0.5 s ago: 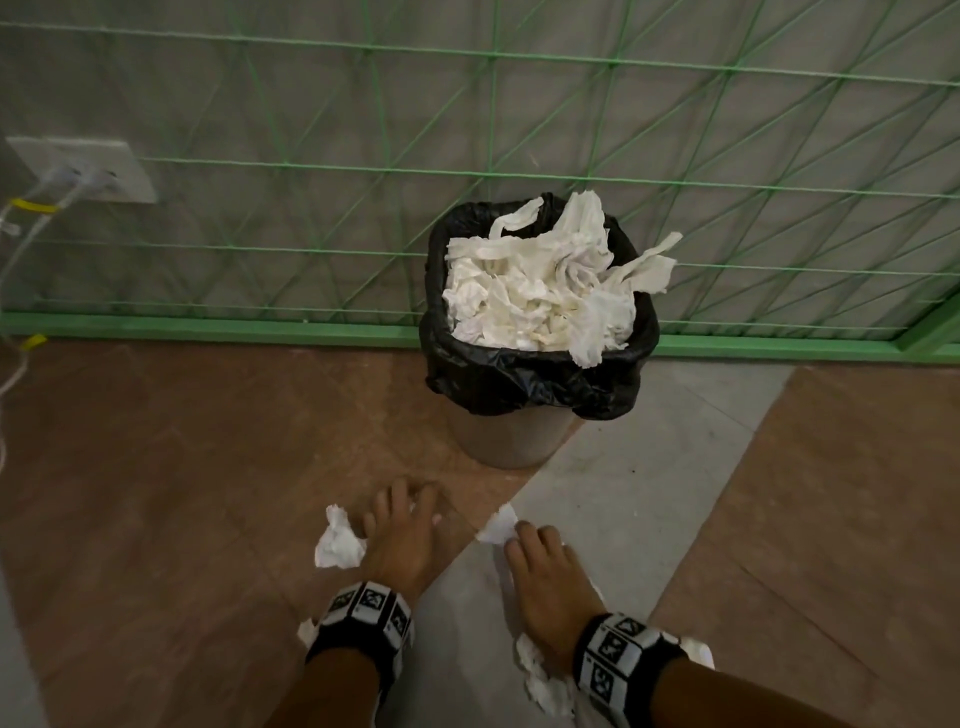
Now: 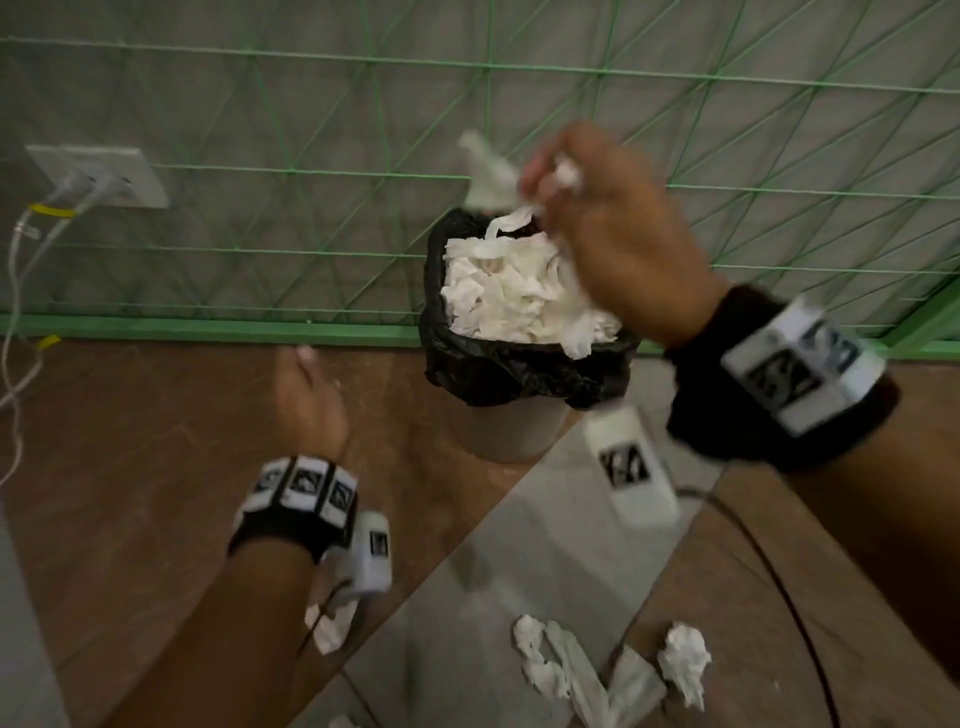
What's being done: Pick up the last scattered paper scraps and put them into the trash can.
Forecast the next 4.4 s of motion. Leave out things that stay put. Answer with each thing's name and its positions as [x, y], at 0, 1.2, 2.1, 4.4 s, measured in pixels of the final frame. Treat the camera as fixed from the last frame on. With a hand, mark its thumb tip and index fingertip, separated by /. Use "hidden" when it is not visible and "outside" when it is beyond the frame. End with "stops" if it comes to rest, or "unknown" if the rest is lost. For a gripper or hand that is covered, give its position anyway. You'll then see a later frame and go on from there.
small crumpled white tissue: [342, 722] [342, 722] [342, 722] [569, 190]
left hand: [302, 347]/[326, 365] [366, 465]/[342, 440] [383, 648]/[390, 609] [531, 199]/[519, 181]
right hand: [545, 202]/[520, 197] [599, 645]/[608, 614] [462, 491]/[475, 514] [724, 340]/[718, 353]

